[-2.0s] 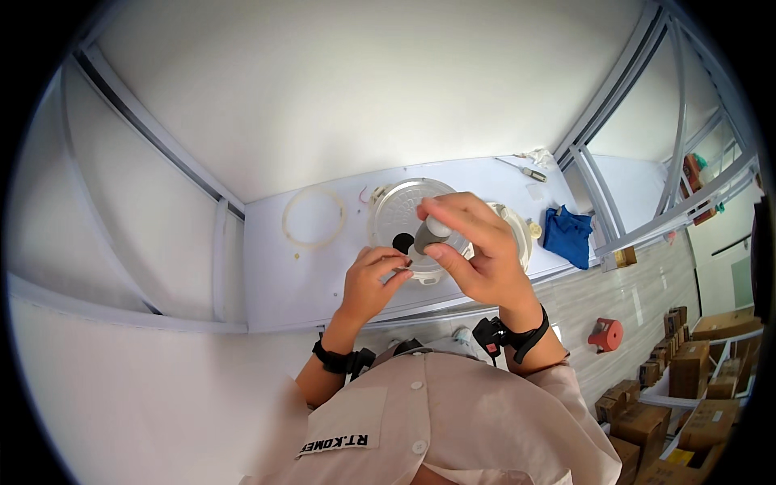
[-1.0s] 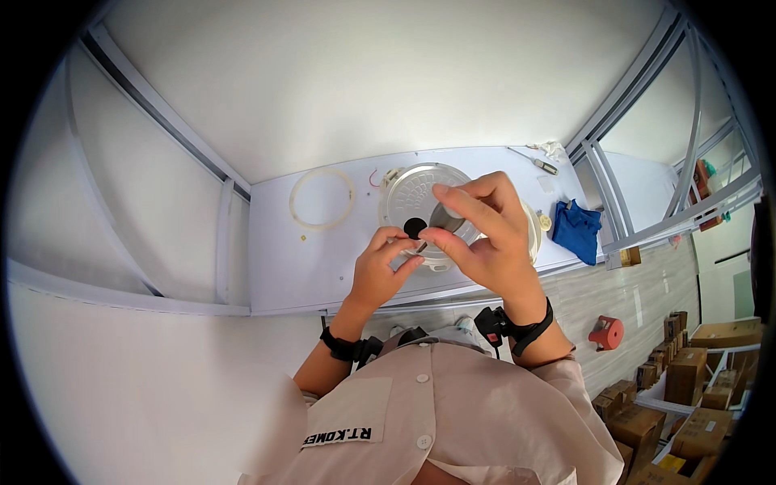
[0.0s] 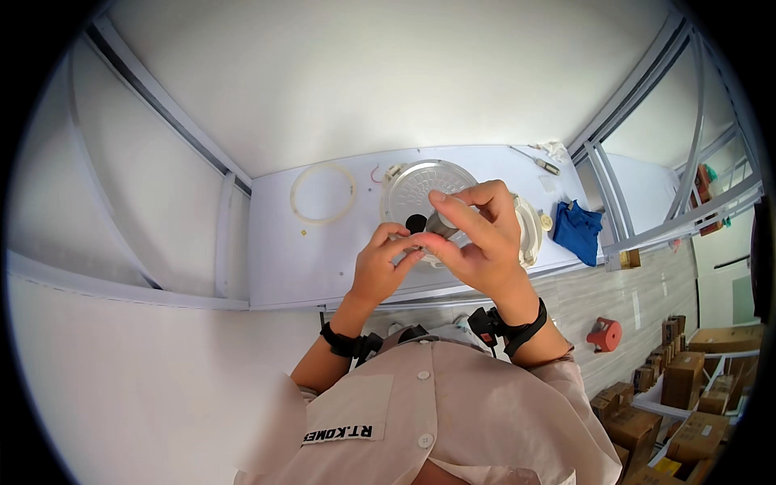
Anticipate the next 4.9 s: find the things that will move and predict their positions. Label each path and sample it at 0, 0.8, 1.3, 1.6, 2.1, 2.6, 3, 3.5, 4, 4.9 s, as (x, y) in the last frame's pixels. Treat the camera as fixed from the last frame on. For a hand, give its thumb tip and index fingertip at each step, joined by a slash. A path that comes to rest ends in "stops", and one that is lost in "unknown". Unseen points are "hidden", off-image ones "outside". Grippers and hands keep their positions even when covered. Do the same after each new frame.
large grey-handled screwdriver: (440, 224) (437, 224) (443, 217) (443, 221) (443, 221) (455, 221) (439, 233) (435, 229) (436, 220) (472, 221)
right hand: (430, 236)/(430, 191) (440, 237)/(430, 190) (441, 224)/(438, 175) (434, 228)/(438, 186) (427, 232)/(433, 192) (435, 202)/(459, 187) (432, 244)/(422, 216) (434, 241)/(416, 204) (421, 228)/(417, 181) (439, 228)/(451, 200)

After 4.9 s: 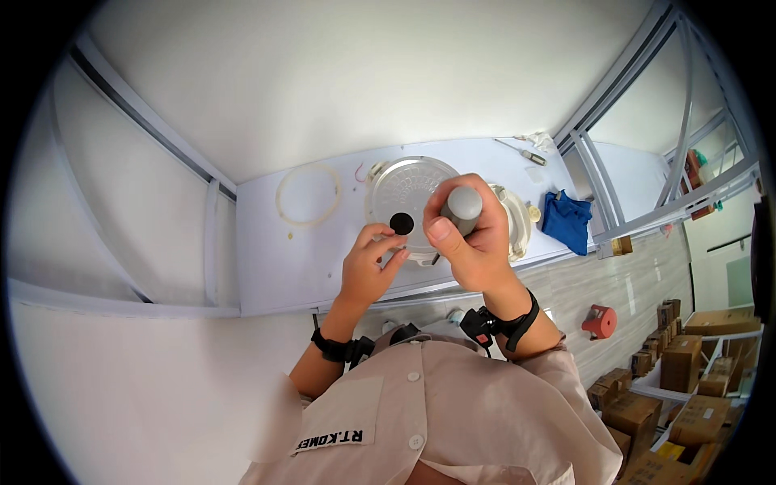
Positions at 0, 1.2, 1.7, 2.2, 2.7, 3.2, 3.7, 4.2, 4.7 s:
large grey-handled screwdriver: (456, 218) (596, 221) (580, 222) (590, 216) (564, 225) hidden hidden hidden (506, 188)
round white plastic cooker lid: (512, 222) (513, 220) (492, 224) (503, 215) (531, 190) (517, 205) (513, 216) (501, 225) (482, 242)
white plastic lid handle: hidden (547, 218) (531, 219) (544, 210) (581, 190) (574, 197) (569, 206) (554, 218) (529, 231)
left hand: (406, 254)/(402, 237) (482, 255)/(463, 247) (454, 256)/(436, 252) (465, 243)/(452, 237) (487, 219)/(469, 206) (477, 244)/(453, 224) (475, 254)/(454, 232) (468, 260)/(453, 241) (457, 273)/(440, 258)
right hand: (422, 228)/(433, 198) (598, 218)/(593, 213) (572, 234)/(572, 219) (585, 227)/(585, 213) (543, 237)/(545, 219) (508, 248)/(495, 236) (498, 248)/(489, 229) (534, 217)/(531, 205) (522, 219)/(525, 205)

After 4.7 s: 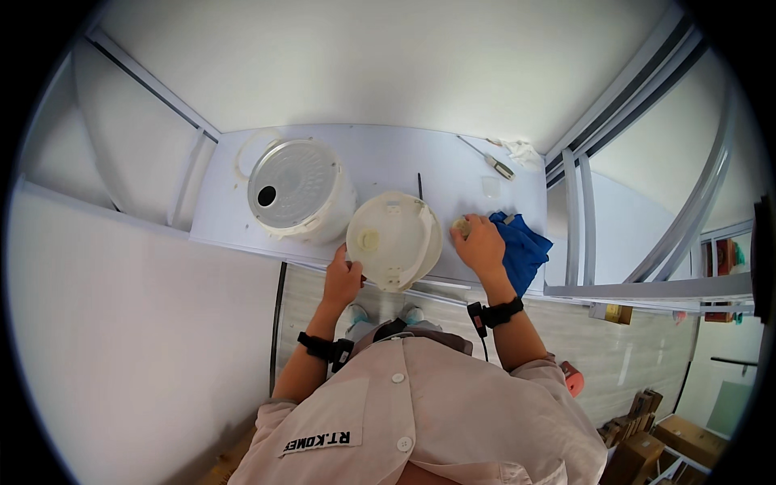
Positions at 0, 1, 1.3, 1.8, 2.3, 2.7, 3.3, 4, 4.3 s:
round white plastic cooker lid: (393, 240) (396, 231) (396, 231) (396, 231) (396, 231) (407, 234) (402, 237) (384, 258) (384, 260)
white plastic lid handle: (427, 244) (426, 225) (426, 225) (426, 225) (426, 225) (431, 218) (426, 239) (401, 257) (399, 261)
small round cream valve cap: (461, 228) (453, 230) (448, 225) (403, 241) (396, 254) hidden hidden (442, 253) (442, 261)
left hand: (356, 262)/(351, 242) (409, 253)/(408, 240) (413, 250)/(413, 235) (389, 243)/(394, 237) (376, 259)/(379, 250) (389, 265)/(393, 258) (385, 267)/(388, 260) (358, 280)/(361, 274) (357, 278)/(358, 274)
right hand: (455, 232)/(467, 218) (451, 236)/(457, 216) (441, 238)/(448, 213) (399, 257)/(402, 228) (401, 260)/(397, 254) (434, 243)/(431, 237) (446, 241)/(444, 228) (436, 253)/(439, 245) (439, 248)/(437, 240)

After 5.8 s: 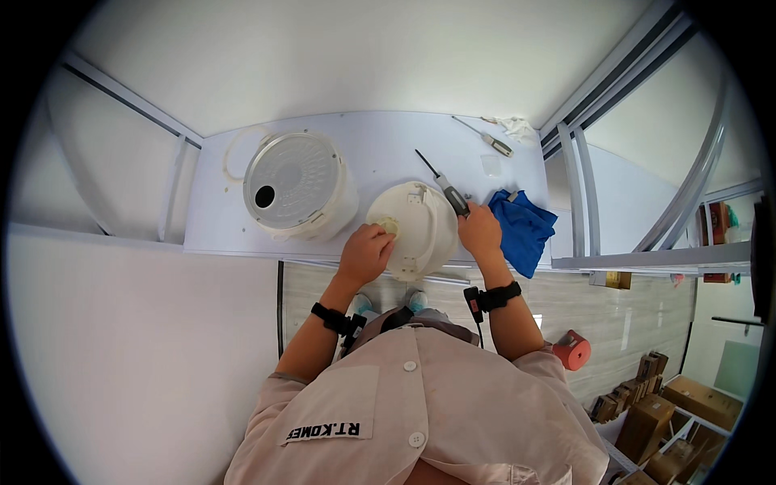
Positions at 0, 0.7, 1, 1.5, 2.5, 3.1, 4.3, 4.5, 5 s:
white plastic lid handle: (433, 229) (434, 212) (439, 214) (439, 214) (439, 214) hidden hidden hidden hidden
small round cream valve cap: hidden hidden (396, 228) (392, 225) (390, 225) (417, 221) (430, 231) (429, 230) (419, 237)
left hand: (391, 245)/(393, 238) (392, 242)/(392, 230) (390, 239)/(381, 219) (386, 236)/(383, 217) (384, 235)/(387, 216) (405, 241)/(402, 209) (423, 251)/(422, 217) (426, 249)/(426, 213) (414, 252)/(414, 219)
right hand: (460, 217)/(468, 208) (411, 239)/(411, 231) (403, 240)/(402, 225) (398, 236)/(397, 220) (397, 237)/(398, 220) (402, 237)/(409, 193) (436, 241)/(428, 212) (437, 242)/(432, 211) (428, 240)/(416, 219)

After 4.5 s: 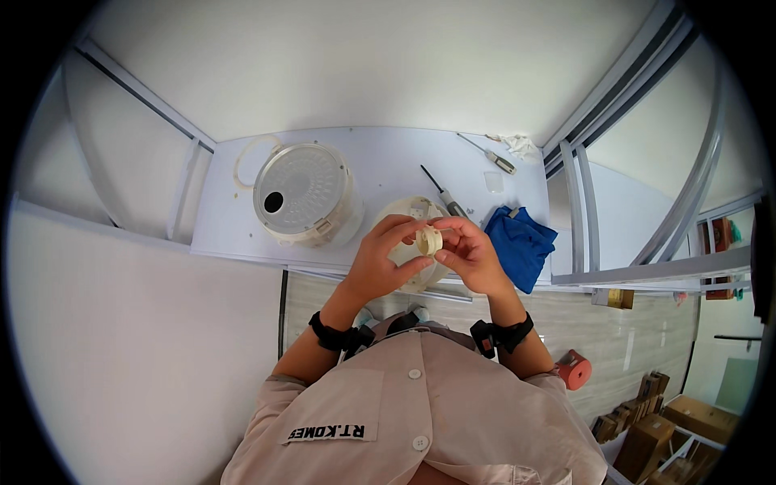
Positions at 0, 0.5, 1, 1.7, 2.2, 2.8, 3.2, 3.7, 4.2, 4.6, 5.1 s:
small round cream valve cap: (429, 241) (419, 248) (413, 241) (415, 245) (416, 233) (408, 236) (398, 240) stops
left hand: (426, 260)/(426, 225) (415, 263)/(415, 231) (413, 261)/(406, 228) (414, 263)/(410, 235) (390, 266)/(381, 238) (393, 264)/(387, 235) (393, 262)/(378, 232) (393, 258)/(383, 234) stops
right hand: (437, 253)/(432, 223) (428, 252)/(417, 232) (424, 248)/(412, 224) (423, 252)/(417, 230) (422, 243)/(419, 221) (416, 248)/(406, 225) (411, 251)/(397, 234) (405, 250)/(394, 234) (408, 249)/(397, 231) (407, 248)/(393, 236) (405, 248)/(393, 239)

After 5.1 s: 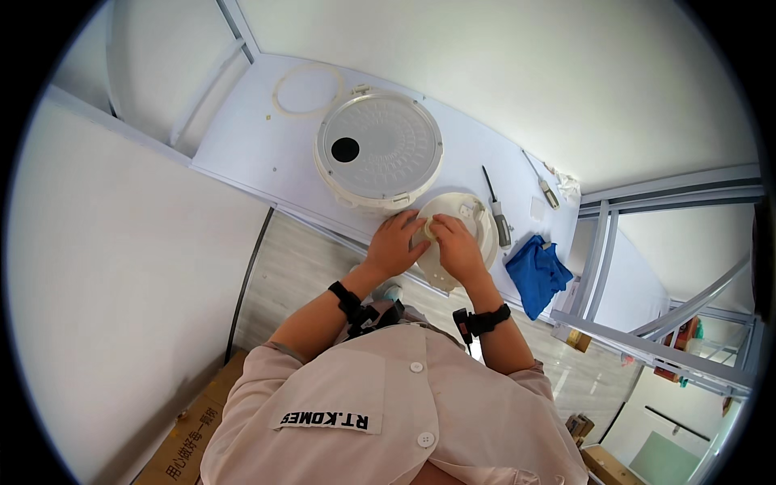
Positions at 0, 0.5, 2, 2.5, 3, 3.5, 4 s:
round white plastic cooker lid: (453, 239) (454, 238) (455, 237) (462, 234) (487, 236) (514, 232) (504, 232)
white plastic lid handle: hidden hidden (463, 243) (492, 252) (516, 256) (539, 243) (533, 255)
small round cream valve cap: (430, 228) (430, 227) hidden (428, 225) (456, 214) hidden hidden
left hand: (426, 244)/(424, 220) (430, 249)/(422, 219) (443, 253)/(452, 229) (446, 286)/(458, 276) (448, 275)/(462, 275) (461, 253)/(464, 234) (464, 261)/(466, 226)
right hand: (441, 240)/(432, 227) (439, 241)/(431, 228) (461, 241)/(482, 233) (493, 250)/(499, 244) (505, 249)/(510, 239) (526, 248)/(528, 238) (525, 261)/(521, 244)

